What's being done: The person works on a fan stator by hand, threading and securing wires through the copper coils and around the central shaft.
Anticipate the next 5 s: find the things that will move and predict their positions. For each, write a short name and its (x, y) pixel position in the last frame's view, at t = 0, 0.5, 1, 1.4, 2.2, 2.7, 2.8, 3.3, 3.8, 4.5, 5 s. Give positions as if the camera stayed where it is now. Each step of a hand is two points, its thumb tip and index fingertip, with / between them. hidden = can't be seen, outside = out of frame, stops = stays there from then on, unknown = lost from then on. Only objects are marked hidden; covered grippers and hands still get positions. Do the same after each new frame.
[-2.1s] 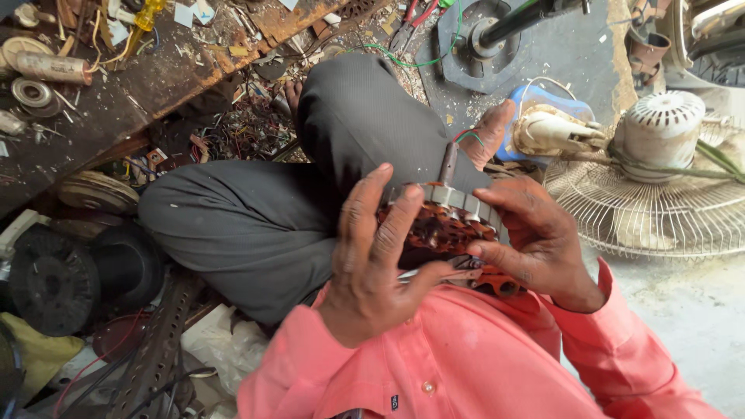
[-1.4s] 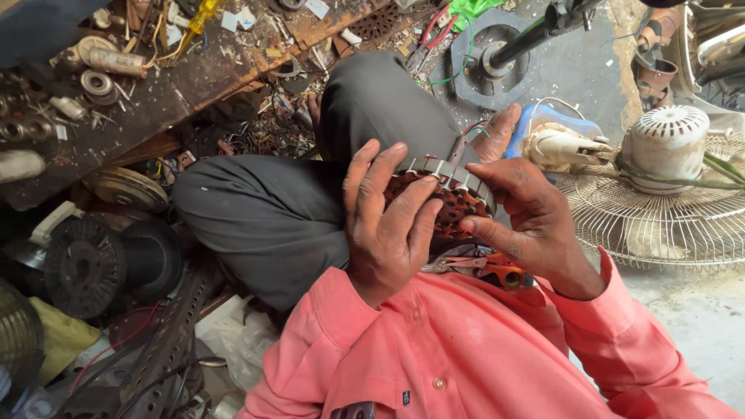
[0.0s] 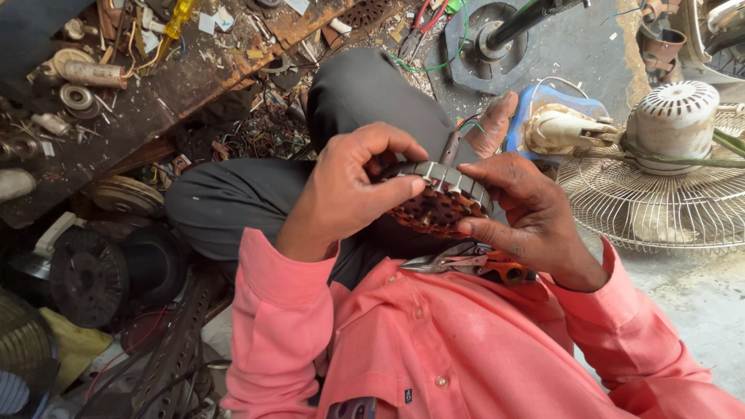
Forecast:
fan stator with copper coils and shaft: (435, 198) (451, 208) (456, 214) (454, 211) (451, 208) (437, 203) (435, 203) (444, 197) (406, 206) (254, 2) (247, 10)
left hand: (413, 186)/(416, 157) (435, 201)/(441, 186) (441, 196)/(441, 188) (443, 196)/(440, 185) (446, 205)/(446, 184) (392, 204)/(375, 162) (357, 203)/(341, 160) (485, 260)/(390, 174) (442, 261)/(304, 240) (251, 99)/(135, 56) (253, 64)/(149, 26)
right hand: (466, 231)/(465, 173) (475, 238)/(474, 177) (471, 237)/(470, 178) (469, 234)/(476, 188) (468, 223)/(469, 194) (470, 231)/(499, 165) (475, 235)/(496, 168) (478, 240)/(483, 184) (467, 174)/(445, 157) outside (226, 29)/outside

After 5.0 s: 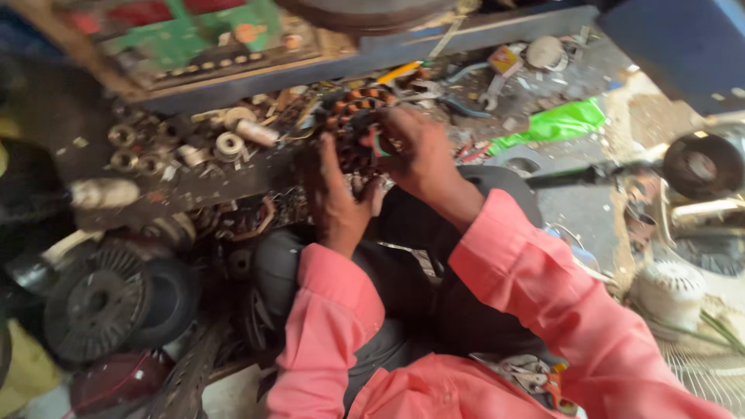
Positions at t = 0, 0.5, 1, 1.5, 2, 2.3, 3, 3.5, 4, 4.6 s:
fan stator with copper coils and shaft: (363, 130) (370, 138) (367, 136) (365, 134) (365, 141) (368, 150) (367, 119) stops
bunch of red, yellow and orange-handled pliers and scissors: (533, 375) (533, 375) (533, 375) (533, 375) (533, 375) (553, 368) (551, 340) (338, 238) (201, 141) (185, 121)
blue metal cabinet door: (681, 58) (681, 58) (665, 43) (470, 5) outside outside outside stops
left hand: (381, 178)/(323, 136) (378, 185)/(325, 140) (381, 181)/(328, 139) (378, 176)/(327, 136) (375, 181)/(330, 147) (380, 186)/(341, 148) (388, 224)/(368, 203) (350, 245)/(347, 233) (157, 91)/(121, 82) (186, 113)/(148, 96)
right hand: (380, 154)/(382, 126) (393, 178)/(397, 132) (720, 95)/outside (444, 19)/(454, 24) (566, 232)/(565, 206) (565, 395)/(560, 358) (570, 351)/(559, 330) (345, 310)/(340, 256) (458, 291)/(461, 264) (499, 285)/(508, 255)

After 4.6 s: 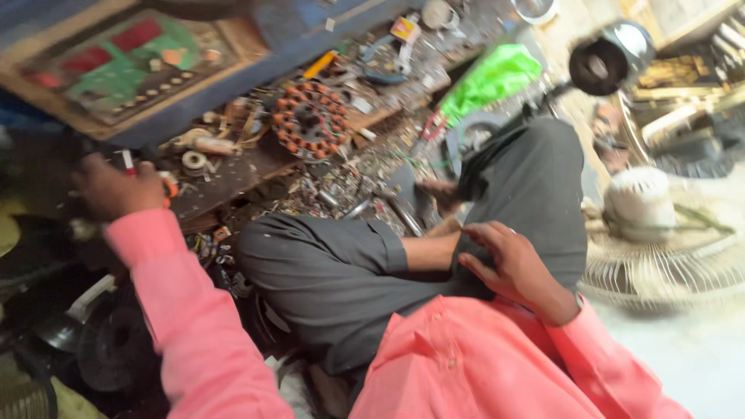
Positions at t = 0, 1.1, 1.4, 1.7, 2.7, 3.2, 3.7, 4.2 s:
bunch of red, yellow and orange-handled pliers and scissors: (149, 177) hidden hidden (53, 200) stops
black test-lead cable with white plug: hidden (481, 146) (471, 149) (473, 159) (490, 234) (496, 293) (313, 244) (387, 253)
left hand: (146, 169)/(107, 162) (352, 239)/(356, 230) (356, 239)/(351, 224) (388, 213)/(384, 205) (284, 182)/(284, 189) (278, 194)/(294, 197) (314, 257)/(308, 257) (355, 270)/(353, 262)
right hand: (464, 259)/(465, 230) (469, 123)/(479, 125) (472, 129)/(468, 139) (489, 151)/(485, 151) (408, 243)/(408, 248) (361, 246)/(365, 224) (390, 253)/(387, 226) (439, 248)/(455, 241)

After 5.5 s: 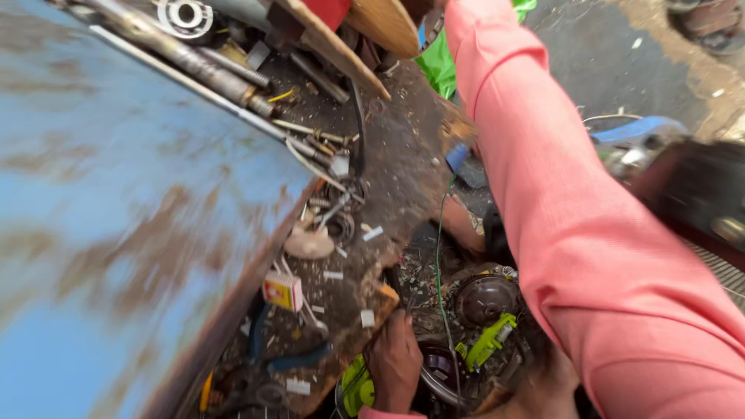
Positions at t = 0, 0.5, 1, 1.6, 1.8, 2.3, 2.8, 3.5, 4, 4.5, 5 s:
black test-lead cable with white plug: (448, 343) (438, 358) (434, 325) (401, 391) outside outside outside outside outside outside outside
left hand: (407, 320)/(402, 310) (398, 339)/(393, 326) (410, 305)/(405, 297) outside/(386, 418) outside outside outside outside outside outside outside

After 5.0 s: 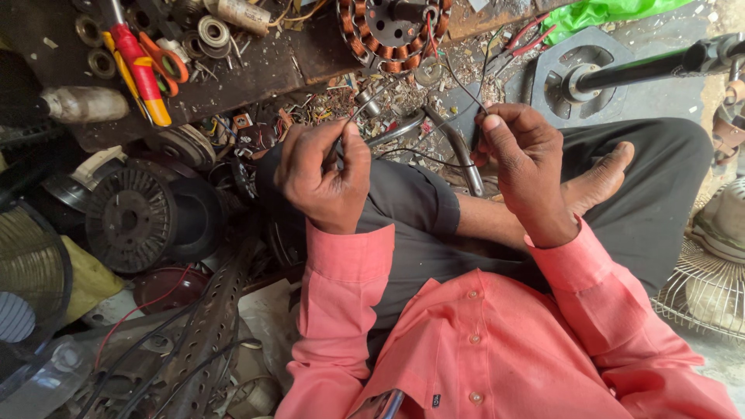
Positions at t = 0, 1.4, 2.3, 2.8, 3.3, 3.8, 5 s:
black test-lead cable with white plug: (428, 157) (464, 154) (492, 155) (499, 153) (497, 150) (489, 145) (413, 134)
left hand: (349, 122)/(340, 119) (404, 132)/(400, 129) (416, 122)/(412, 120) (438, 129)/(433, 130) (435, 123)/(437, 122) (425, 118)/(427, 116) (336, 92)/(324, 90)
right hand: (491, 122)/(485, 119) (499, 147)/(490, 142) (516, 163)/(507, 153) (520, 165)/(511, 154) (529, 164)/(523, 152) (521, 160)/(514, 151) (470, 95)/(463, 97)

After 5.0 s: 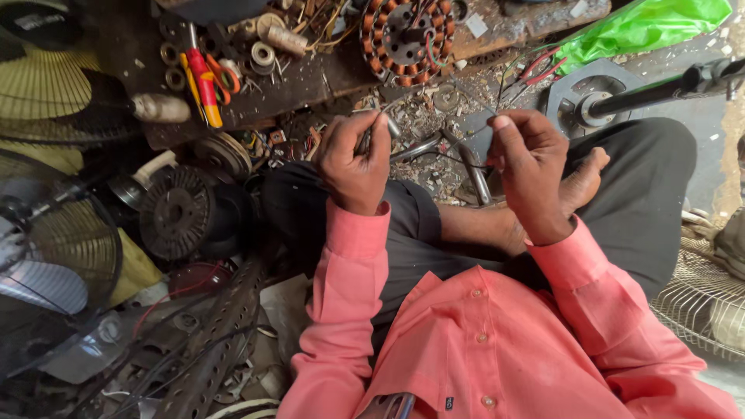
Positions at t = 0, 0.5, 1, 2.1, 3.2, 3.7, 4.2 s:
left hand: (383, 117)/(372, 115) (367, 116)/(359, 113) (361, 113)/(354, 112) (356, 110)/(346, 111) (364, 115)/(359, 113) (389, 105)/(380, 102) (388, 104)/(381, 103)

